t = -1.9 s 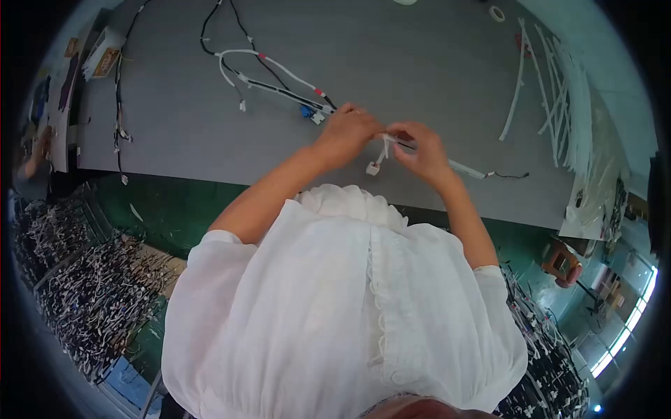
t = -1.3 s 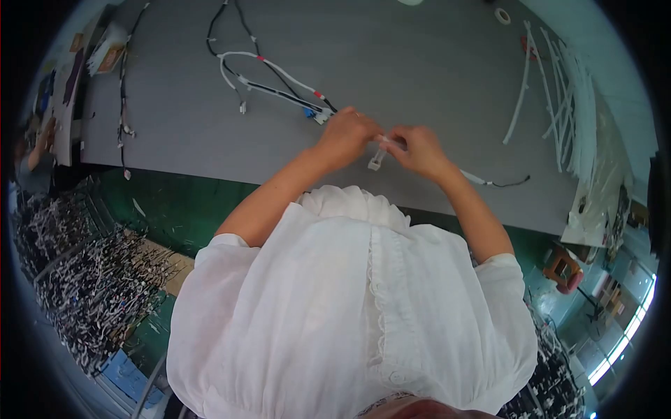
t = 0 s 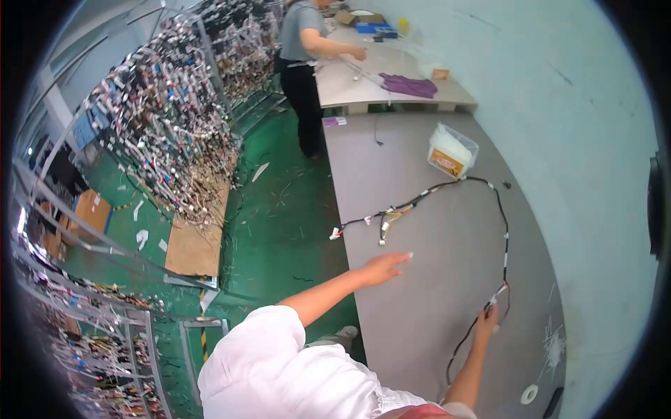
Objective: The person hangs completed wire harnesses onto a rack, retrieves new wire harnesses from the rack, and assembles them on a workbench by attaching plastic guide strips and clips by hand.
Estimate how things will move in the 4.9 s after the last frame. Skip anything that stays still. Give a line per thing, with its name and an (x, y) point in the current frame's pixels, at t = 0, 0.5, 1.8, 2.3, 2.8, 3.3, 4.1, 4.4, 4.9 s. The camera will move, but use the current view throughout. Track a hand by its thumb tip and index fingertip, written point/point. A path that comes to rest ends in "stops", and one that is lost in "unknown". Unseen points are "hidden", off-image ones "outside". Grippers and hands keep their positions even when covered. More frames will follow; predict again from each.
black branched wire harness: (503, 285) (435, 417) hidden hidden hidden hidden hidden hidden hidden
left hand: (400, 275)/(410, 255) (429, 336)/(458, 326) unknown
right hand: (480, 311)/(489, 303) outside unknown

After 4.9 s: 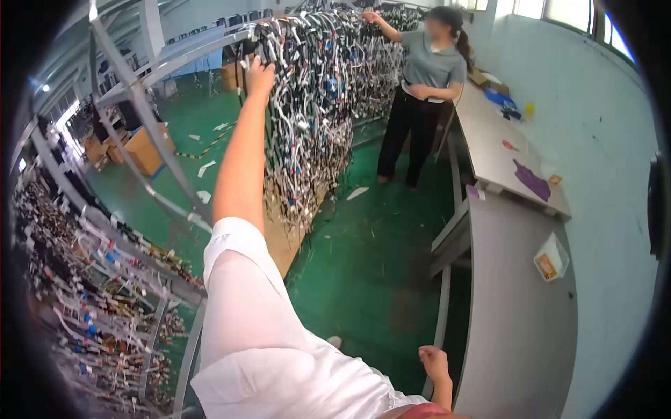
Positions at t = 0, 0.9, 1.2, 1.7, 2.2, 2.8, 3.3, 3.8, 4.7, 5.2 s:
black branched wire harness: (262, 79) (328, 56) (375, 82) (432, 78) (560, 197) (479, 418) hidden (525, 416) outside outside
left hand: (274, 64)/(268, 60) outside (357, 79)/(370, 73) (192, 9)/(206, 2) outside unknown
right hand: (422, 351)/(423, 349) (393, 128)/(424, 84) (387, 189)/(367, 196) (489, 163)/(459, 172) (557, 295)/(549, 287) outside unknown

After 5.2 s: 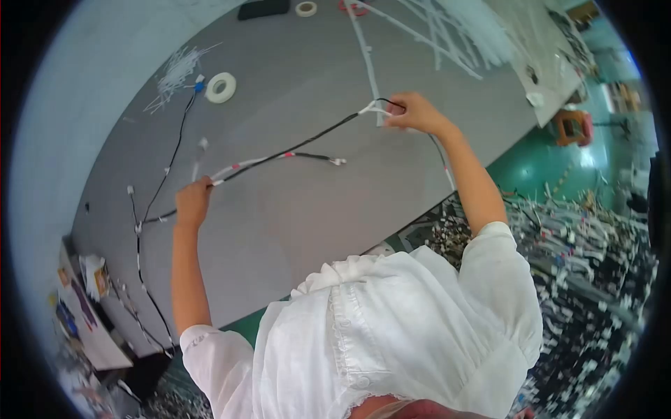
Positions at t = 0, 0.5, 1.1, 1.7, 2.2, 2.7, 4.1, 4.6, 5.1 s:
black branched wire harness: (215, 182) (212, 227) (202, 230) (187, 216) (176, 217) (182, 209) (180, 235) stops
long white plastic guide strip: (367, 58) (367, 58) (351, 42) (303, 205) (252, 231) (246, 223) (259, 224) (264, 222) (274, 216)
left hand: (212, 186)/(207, 185) (202, 233)/(201, 231) (201, 231)/(201, 230) (196, 211)/(202, 201) (182, 214)/(191, 206) (198, 205)/(201, 196) (218, 233)/(220, 230) (221, 234)/(225, 227) (268, 223)/(271, 216)
right hand: (388, 120)/(391, 116) (417, 121)/(427, 121) (351, 52)/(354, 46) (304, 230)/(301, 220) (283, 229)/(296, 227) (242, 216)/(229, 211) (238, 233)/(231, 229) (240, 228)/(235, 224) (309, 206)/(315, 204)

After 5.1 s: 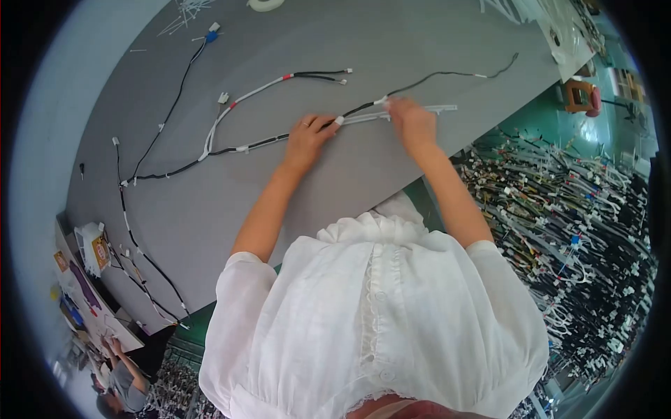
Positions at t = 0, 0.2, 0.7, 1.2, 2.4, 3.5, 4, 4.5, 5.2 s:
black branched wire harness: (217, 153) (220, 152) (222, 152) (218, 156) (240, 142) (230, 147) (232, 158) (225, 163) (238, 159)
long white plastic guide strip: (346, 120) (349, 121) (354, 120) (356, 125) (382, 116) (374, 118) (371, 124) (367, 129) (356, 128)
left hand: (331, 134)/(337, 124) (330, 132)/(338, 121) (354, 124)/(366, 115) (350, 128)/(370, 117) (374, 126)/(383, 118) (396, 118)/(392, 117) (395, 118)/(391, 116) (402, 118)/(394, 111) (329, 140)/(325, 144)
right hand: (389, 108)/(393, 108) (391, 115)/(395, 121) (390, 115)/(392, 120) (378, 119)/(383, 129) (440, 102)/(440, 99) (418, 114)/(418, 101) (417, 114)/(417, 106) (418, 114)/(416, 113) (351, 140)/(344, 123)

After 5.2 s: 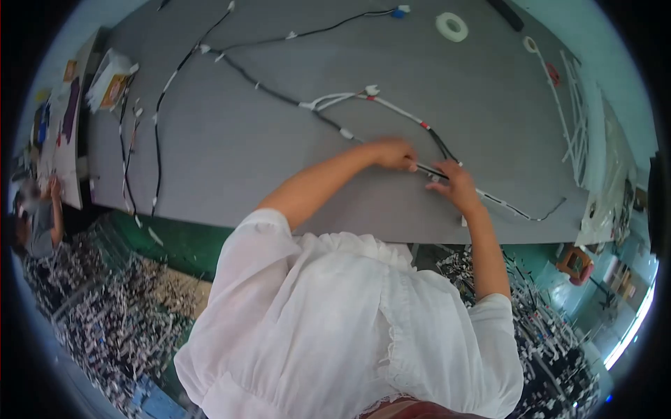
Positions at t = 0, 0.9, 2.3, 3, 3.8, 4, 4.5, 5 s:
black branched wire harness: (328, 120) (314, 125) (327, 139) (321, 140) (318, 137) stops
small white cable tie: hidden outside (355, 179) (363, 162) (364, 161) (365, 161) (365, 157) (368, 151)
left hand: (414, 169)/(405, 169) (349, 149)/(346, 153) (360, 160)/(362, 162) (359, 157)/(363, 154) stops
right hand: (431, 183)/(436, 167) (429, 105)/(432, 109) (364, 169)/(373, 169) (364, 163)/(360, 164) (364, 160)/(360, 165) (365, 159)/(360, 165) (370, 151)/(372, 154) (369, 146)/(370, 147)

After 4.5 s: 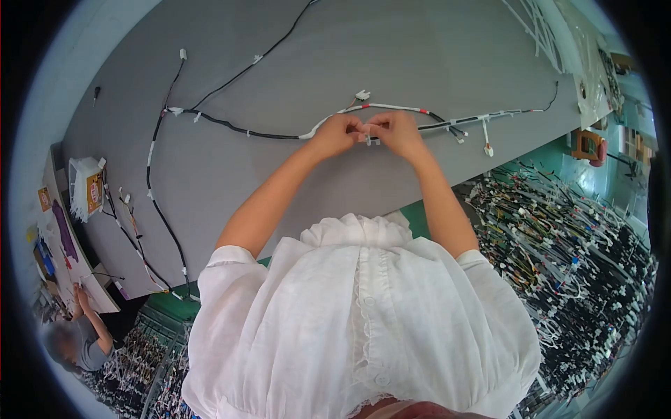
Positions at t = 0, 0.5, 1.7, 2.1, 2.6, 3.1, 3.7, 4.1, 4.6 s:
black branched wire harness: (315, 136) (313, 136) (313, 136) (314, 138) (360, 138) (397, 123) (401, 117) (389, 117) (385, 117)
long white plastic guide strip: (455, 124) (454, 122) (417, 118) (446, 117) (480, 118) stops
small white cable tie: (367, 134) (366, 127) (368, 153) (368, 153) hidden hidden hidden hidden hidden
small white cable tie: hidden hidden hidden outside (493, 136) (489, 120) (491, 120) (488, 119) (486, 120)
left hand: (362, 137)/(361, 137) (363, 138)/(362, 133) (360, 139)/(362, 135) (354, 145)/(358, 138) (456, 129)/(457, 116) (480, 110)/(476, 118) (484, 116)/(480, 120) (482, 116)/(478, 116) (482, 116)/(479, 114)
right hand: (371, 126)/(374, 128) (368, 122)/(368, 123) outside outside (494, 147)/(498, 147) (491, 134)/(495, 133) (494, 128)/(497, 125) (495, 123)/(495, 120) (491, 122)/(490, 123)

